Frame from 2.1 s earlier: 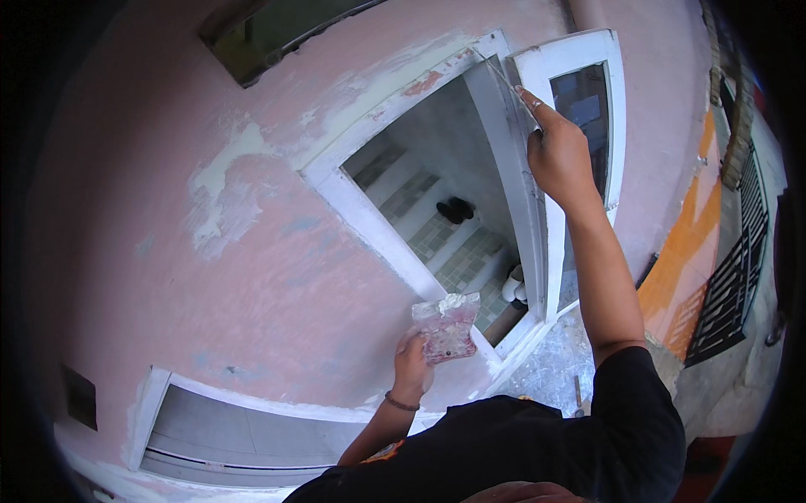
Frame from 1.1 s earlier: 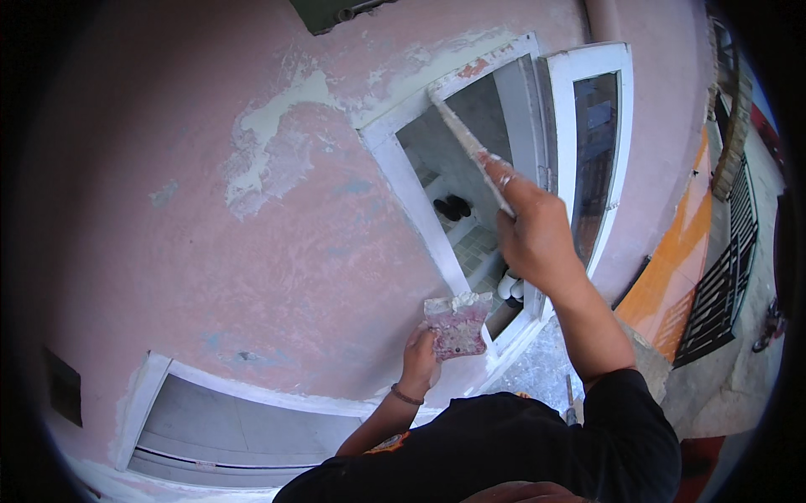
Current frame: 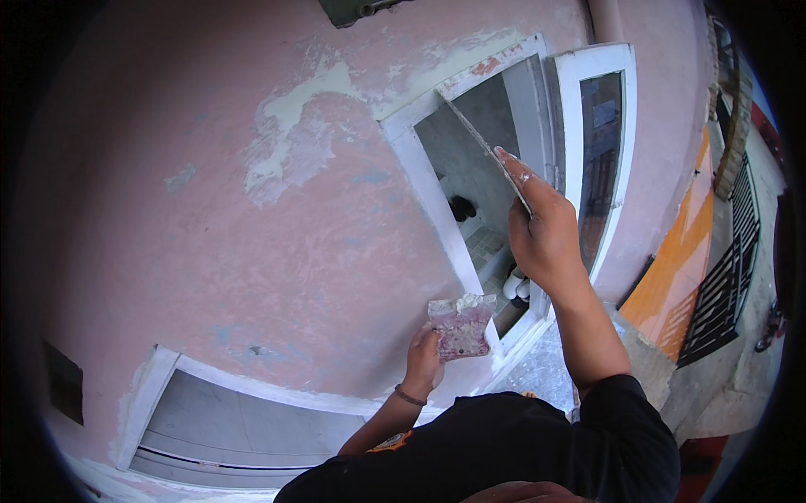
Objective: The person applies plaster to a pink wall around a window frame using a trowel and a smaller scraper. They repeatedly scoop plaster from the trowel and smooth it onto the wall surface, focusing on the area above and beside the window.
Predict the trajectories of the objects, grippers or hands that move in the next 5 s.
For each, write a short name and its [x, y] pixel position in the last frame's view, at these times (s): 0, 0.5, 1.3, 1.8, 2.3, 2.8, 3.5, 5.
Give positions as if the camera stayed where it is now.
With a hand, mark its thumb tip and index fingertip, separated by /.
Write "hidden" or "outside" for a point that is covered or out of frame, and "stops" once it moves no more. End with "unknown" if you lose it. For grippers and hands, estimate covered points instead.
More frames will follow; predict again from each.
large grey metal trowel: [482, 143] [465, 155] [564, 223] [601, 282] [592, 284] [576, 114] [566, 81] [535, 97]
small pink plastic scraper: [461, 327] [458, 328] [471, 306] [516, 302] [502, 286] [464, 312] [459, 292] [459, 304]
left hand: [438, 332]/[446, 319] [436, 334]/[445, 321] [447, 317]/[452, 308] [485, 292]/[497, 281] [472, 281]/[486, 269] [442, 308]/[451, 295] [432, 287]/[439, 276] [434, 301]/[444, 287]
right hand: [526, 208]/[502, 155] [508, 229]/[485, 173] [595, 275]/[597, 247] [637, 316]/[641, 290] [619, 297]/[609, 287] [597, 142]/[598, 122] [582, 112]/[576, 84] [562, 148]/[552, 114]

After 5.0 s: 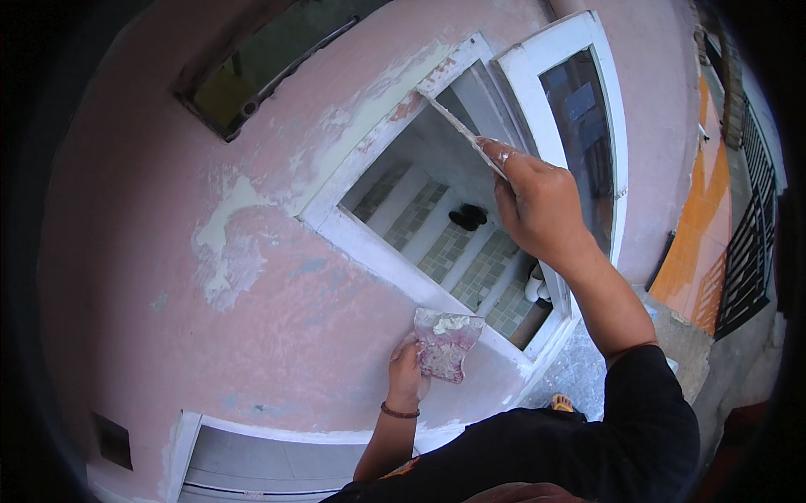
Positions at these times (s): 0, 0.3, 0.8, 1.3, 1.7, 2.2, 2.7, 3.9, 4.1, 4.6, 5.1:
large grey metal trowel: [462, 130] [454, 136] [440, 153] [424, 173] [410, 187] [384, 222] [402, 285] [568, 325] [538, 337] [547, 381] hidden
small pink plastic scraper: [445, 343] [445, 346] [442, 349] [441, 354] [440, 358] [437, 360] [435, 362] [465, 360] [483, 356] [546, 342] hidden
left hand: [418, 344]/[428, 328] [418, 347]/[427, 332] [416, 351]/[424, 336] [414, 356]/[424, 340] [414, 359]/[422, 344] [411, 362]/[420, 348] [410, 362]/[419, 351] [443, 363]/[450, 353] [467, 366]/[472, 352] [527, 351]/[526, 341] outside
right hand: [509, 180]/[485, 146] [500, 192]/[480, 158] [485, 209]/[465, 178] [470, 232]/[449, 201] [464, 251]/[435, 214] [442, 287]/[411, 256] [471, 317]/[443, 302] [598, 327]/[604, 307] [559, 348]/[556, 343] [566, 363]/[563, 364] [592, 320]/[589, 316]

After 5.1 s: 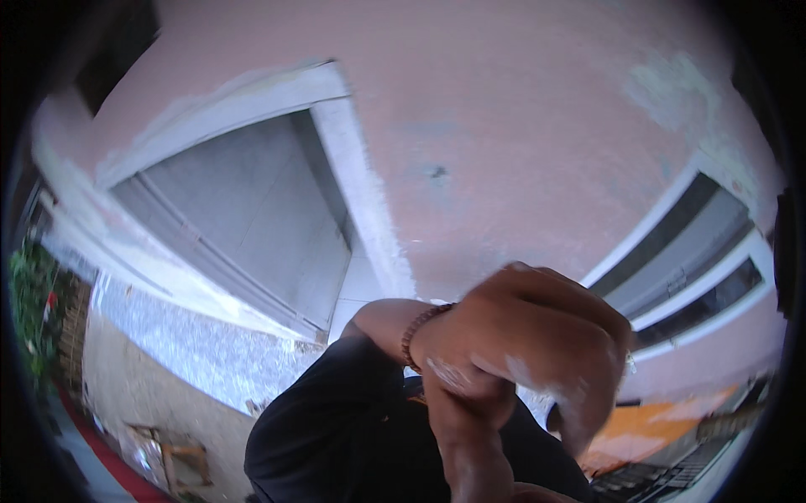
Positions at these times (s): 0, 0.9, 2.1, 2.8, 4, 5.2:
large grey metal trowel: hidden hidden [598, 339] [598, 345] [600, 344] [585, 370]
small pink plastic scraper: hidden hidden [626, 336] [629, 343] [629, 339] [551, 309]
left hand: [509, 495]/[568, 439] outside [467, 240]/[430, 177] [494, 280]/[489, 224] [405, 276]/[408, 253] [533, 314]/[538, 310]

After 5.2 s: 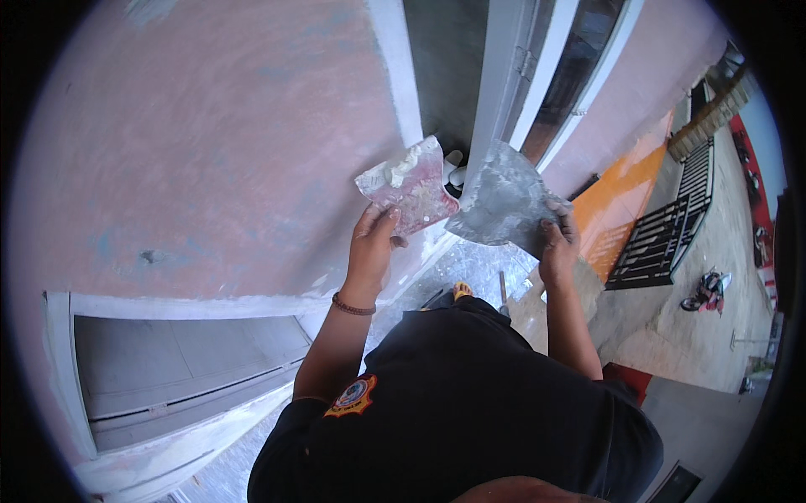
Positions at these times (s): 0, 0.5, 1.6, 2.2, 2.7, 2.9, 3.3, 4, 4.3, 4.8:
large grey metal trowel: [510, 204] [532, 195] [528, 188] [537, 182] [528, 183] [525, 184] [523, 182] [530, 189] [527, 194] [548, 99]
small pink plastic scraper: [409, 187] [416, 180] [425, 157] [409, 187] [420, 174] [435, 172] [445, 184] [459, 203] [448, 182] [200, 290]
left hand: [395, 210]/[399, 199] [412, 216]/[407, 195] [383, 181]/[389, 165] [388, 170]/[395, 158] [399, 174]/[404, 161] [408, 175]/[417, 160] [428, 190]/[443, 172] [467, 176]/[469, 169] [429, 147]/[442, 145] [183, 314]/[174, 291]
right hand: [549, 224]/[550, 201] [574, 221]/[570, 207] [562, 226]/[556, 212] [568, 225]/[576, 208] [567, 221]/[570, 208] [566, 218]/[568, 205] [564, 215]/[566, 203] [559, 215]/[557, 207] [562, 222]/[552, 214] [581, 135]/[569, 127]

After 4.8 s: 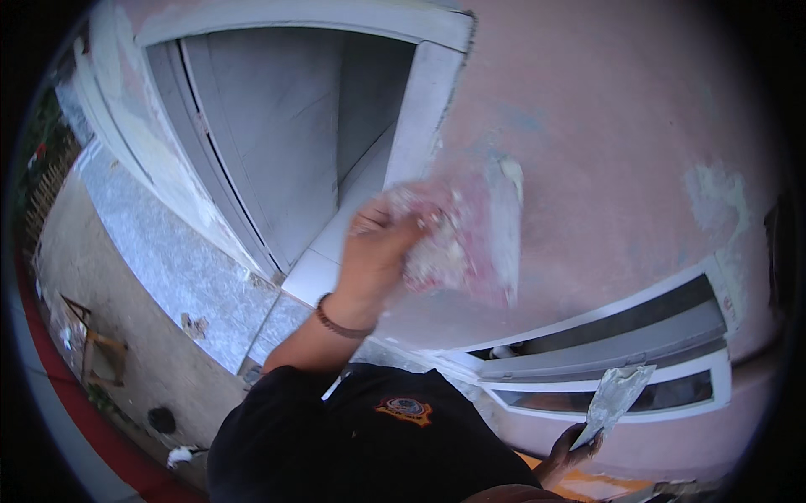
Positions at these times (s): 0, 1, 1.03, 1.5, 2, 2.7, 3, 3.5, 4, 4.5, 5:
large grey metal trowel: [615, 399] [586, 343] [586, 343] [585, 341] [582, 334] [581, 330] [578, 330] [571, 330] stops
small pink plastic scraper: [460, 236] [452, 138] [452, 138] [436, 139] [459, 118] [420, 117] [419, 142] [443, 65] [442, 84] [442, 103] [403, 66]
left hand: [427, 218]/[437, 196] [462, 192]/[461, 145] [464, 195]/[462, 149] [435, 174]/[438, 137] [472, 172]/[474, 131] [413, 138]/[417, 108] [411, 162]/[416, 134] [438, 111]/[439, 71] [469, 162]/[473, 115] [425, 118]/[432, 91] [410, 106]/[438, 67]
right hand: [601, 434]/[600, 423] [598, 380]/[592, 356] [598, 380]/[592, 356] [597, 376]/[592, 352] [596, 368]/[592, 346] [595, 364]/[589, 340] [593, 360]/[587, 342] [589, 363]/[584, 339] stops

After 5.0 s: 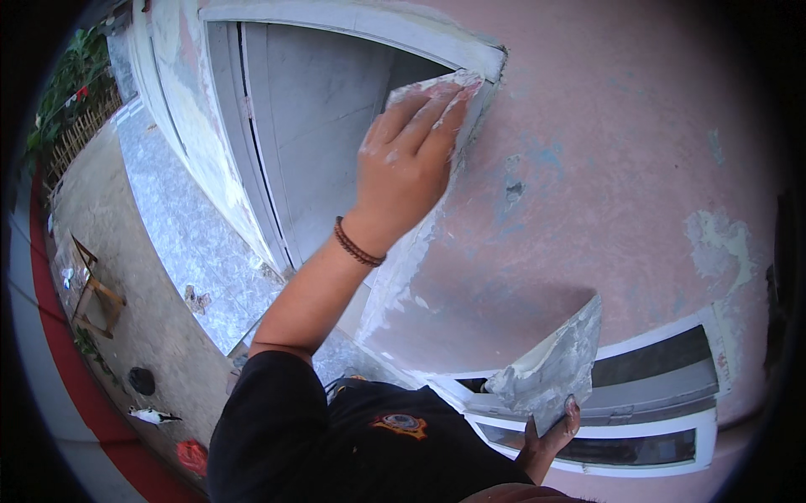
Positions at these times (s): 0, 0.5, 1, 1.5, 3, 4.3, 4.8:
large grey metal trowel: [554, 368] [550, 371] [551, 374] [546, 371] [544, 363] [557, 345] [568, 365]
small pink plastic scraper: [437, 92] [428, 81] [436, 80] [431, 65] [476, 112] [452, 309] [531, 333]
left hand: [438, 129]/[468, 97] [434, 133]/[463, 115] [442, 132]/[472, 114] [441, 120]/[468, 94] [455, 119]/[471, 98] [438, 278]/[449, 270] [514, 333]/[530, 319]
right hand: [570, 403]/[569, 380] [570, 403]/[571, 380] [572, 406]/[573, 382] [568, 402]/[568, 382] [567, 396]/[568, 371] [576, 393]/[591, 375] [578, 416]/[592, 403]

